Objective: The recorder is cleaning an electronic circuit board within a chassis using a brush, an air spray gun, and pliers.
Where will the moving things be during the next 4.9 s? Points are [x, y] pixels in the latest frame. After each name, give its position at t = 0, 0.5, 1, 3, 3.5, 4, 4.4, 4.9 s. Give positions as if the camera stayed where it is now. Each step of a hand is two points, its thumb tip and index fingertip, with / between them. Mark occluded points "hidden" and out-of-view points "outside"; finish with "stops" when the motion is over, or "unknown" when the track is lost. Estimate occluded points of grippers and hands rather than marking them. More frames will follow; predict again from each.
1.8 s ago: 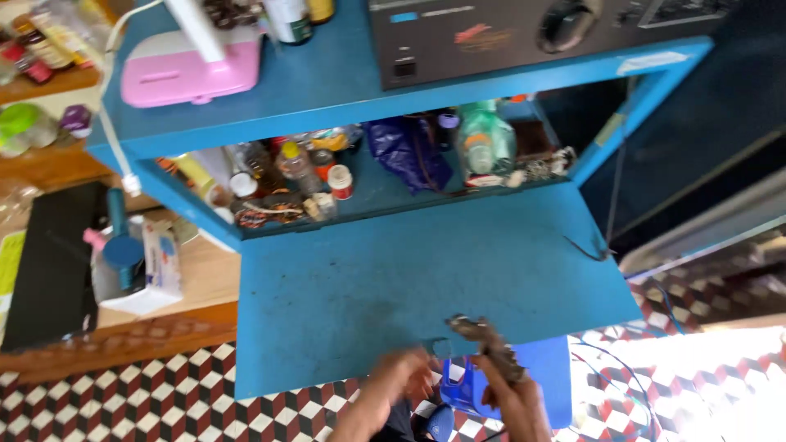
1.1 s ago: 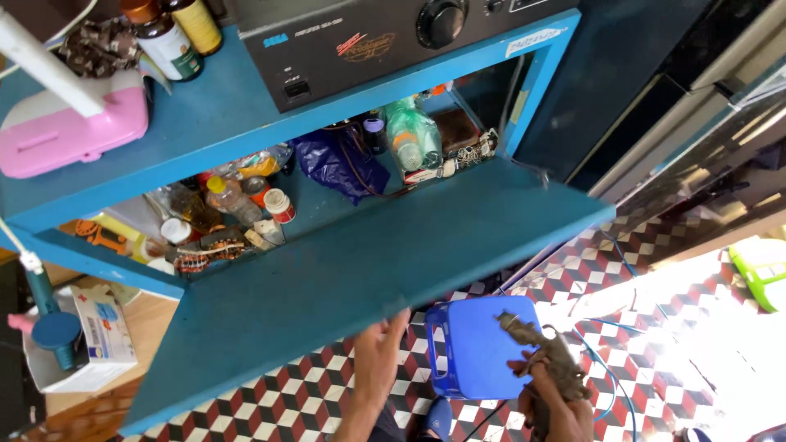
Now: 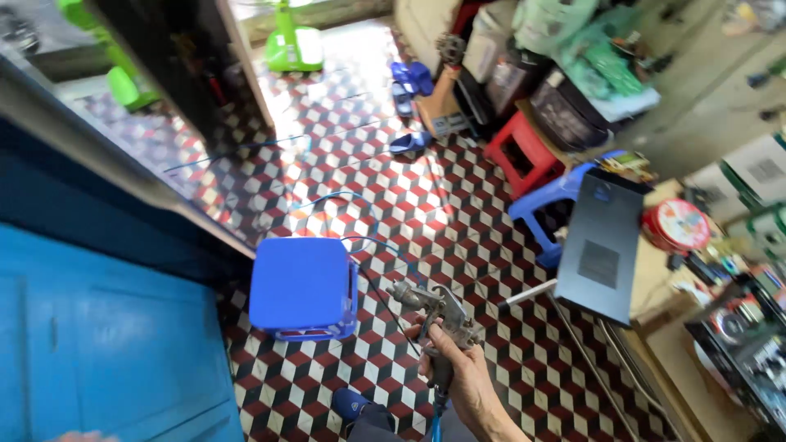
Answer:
metal air spray gun with blue hose: [445, 316] [763, 346] outside hidden outside outside [760, 151] outside
left hand: [116, 422]/[121, 415] [598, 229]/[602, 230] outside unknown
right hand: [434, 328]/[417, 328] [666, 342]/[635, 327] outside outside outside outside outside outside

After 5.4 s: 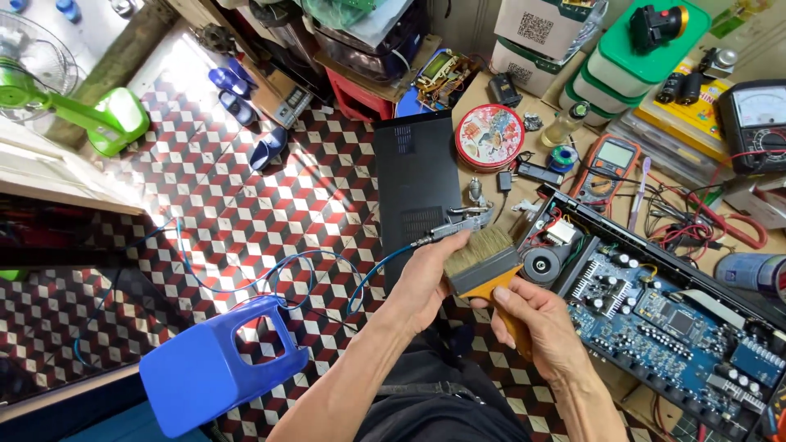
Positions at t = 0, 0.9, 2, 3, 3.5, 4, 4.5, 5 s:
metal air spray gun with blue hose: [464, 221] [464, 221] [464, 221] [464, 221] [464, 221] [464, 221] [490, 184] [411, 168]
wide paintbrush with orange handle: [493, 281] [483, 243] [460, 214] [484, 227] [485, 242] [521, 244] [508, 276] [514, 251]
left hand: [458, 232]/[478, 238] [418, 218]/[443, 224] [380, 178]/[428, 186] [398, 197]/[418, 195] [437, 213]/[444, 211] [436, 241]/[445, 245] [468, 245]/[466, 229] [408, 236]/[396, 231]
right hand: [501, 289]/[484, 284] [478, 252]/[477, 245] [470, 212]/[466, 213] [506, 226]/[499, 223] [508, 244]/[498, 240] [511, 246]/[516, 242] [502, 277]/[508, 276] [507, 254]/[515, 252]

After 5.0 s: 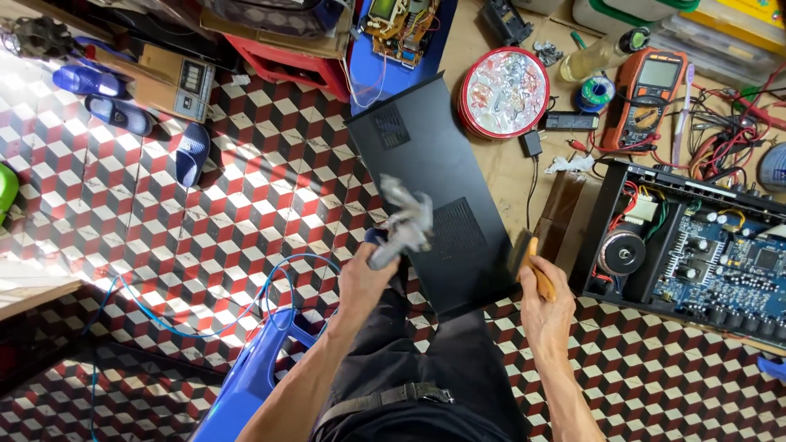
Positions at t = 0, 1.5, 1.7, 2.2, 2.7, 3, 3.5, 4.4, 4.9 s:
metal air spray gun with blue hose: [405, 226] [318, 193] [306, 203] [277, 230] [250, 264] [244, 271] [240, 263] [336, 244] [418, 347]
wide paintbrush with orange handle: [531, 260] [428, 234] [435, 198] [372, 187] [408, 156] [356, 179] [379, 166] [454, 246] [522, 268]
left hand: [402, 260]/[384, 254] [377, 233]/[377, 226] [374, 235]/[374, 229] [362, 266]/[360, 267] [347, 288]/[346, 288] [341, 293]/[340, 295] [332, 285]/[317, 289] [368, 253]/[352, 220] [411, 333]/[411, 318]
right hand: [524, 267]/[530, 258] [439, 240]/[438, 229] [444, 228]/[435, 217] [383, 202]/[372, 190] [412, 186]/[394, 166] [380, 203]/[362, 183] [391, 189]/[389, 175] [466, 255]/[466, 239] [532, 279]/[530, 263]

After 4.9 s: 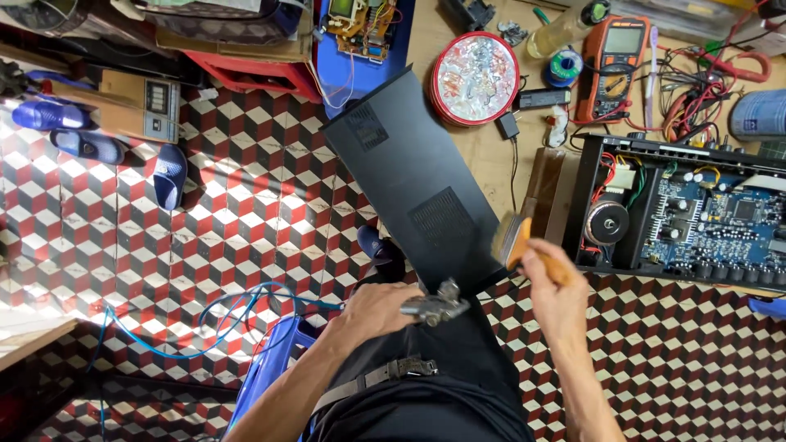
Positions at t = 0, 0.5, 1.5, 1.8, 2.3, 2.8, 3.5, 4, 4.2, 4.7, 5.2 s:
metal air spray gun with blue hose: [435, 306] [364, 247] [617, 241] [589, 244] [531, 244] [533, 251] [520, 269] [507, 268] [513, 255] [536, 219] [574, 220]
wide paintbrush with orange handle: [523, 244] [445, 243] [775, 315] [701, 305] [623, 259] [673, 213] [711, 270] [657, 234] [666, 249] [775, 173] outside
left hand: [420, 319]/[419, 305] [366, 272]/[350, 248] [630, 264]/[582, 274] [601, 268]/[555, 288] [554, 266]/[525, 288] [550, 271]/[517, 296] [535, 290]/[504, 317] [527, 289]/[508, 315] [531, 278]/[511, 301] [556, 240]/[532, 272] [586, 244]/[549, 285]
right hand: [533, 252]/[530, 239] [456, 252]/[454, 245] outside [725, 314]/[707, 298] [634, 257]/[625, 242] [658, 238]/[652, 226] [729, 280]/[719, 265] [663, 247]/[662, 236] [668, 248]/[663, 240] [747, 195]/[750, 183] outside

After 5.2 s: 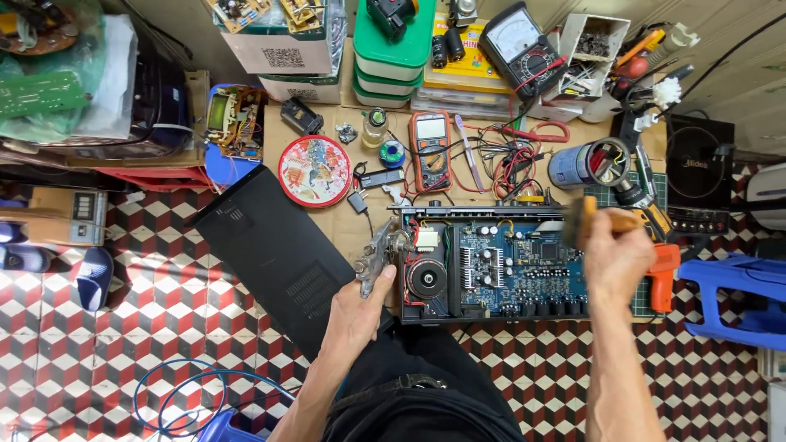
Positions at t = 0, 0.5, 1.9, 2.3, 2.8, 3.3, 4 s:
metal air spray gun with blue hose: [379, 253] [462, 251] [557, 236] [554, 236] [561, 240] [562, 240] [546, 241]
wide paintbrush with orange handle: [592, 222] [648, 219] [648, 254] [619, 238] [654, 254] [661, 244] [649, 231]
left hand: [390, 269]/[379, 310] [476, 273]/[472, 302] [577, 256]/[560, 279] [569, 253]/[554, 279] [579, 257]/[561, 276] [579, 257]/[560, 279] [560, 257]/[545, 281]
right hand: [581, 212]/[581, 209] [663, 214]/[657, 213] [673, 267]/[663, 257] [636, 248]/[631, 237] [666, 256]/[663, 249] [655, 258]/[652, 247] [650, 243]/[647, 233]

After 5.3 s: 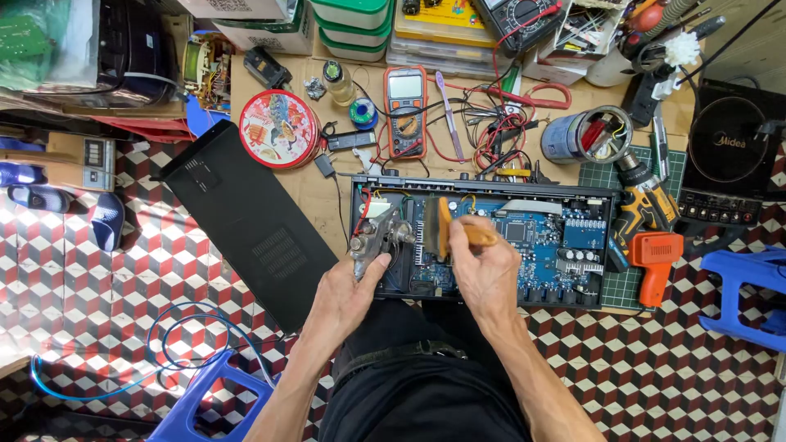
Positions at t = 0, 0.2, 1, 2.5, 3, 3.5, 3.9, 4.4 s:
metal air spray gun with blue hose: [375, 241] [374, 239] [371, 243] [386, 251] [435, 308] [432, 317] [421, 314] [473, 289]
wide paintbrush with orange handle: [450, 230] [440, 270] [437, 227] [469, 262] [516, 262] [526, 288] [492, 292] [688, 278]
left hand: [382, 258]/[368, 276] [382, 258]/[365, 282] [382, 260]/[373, 292] [391, 267]/[387, 291] [428, 337]/[429, 301] [427, 348]/[423, 320] [425, 341]/[415, 324] [481, 315]/[463, 308]
right hand: [454, 232]/[451, 228] [450, 257]/[448, 257] [452, 220]/[447, 222] [475, 270]/[479, 260] [536, 268]/[536, 266] [543, 285]/[542, 286] [514, 298]/[506, 287] [682, 290]/[682, 278]

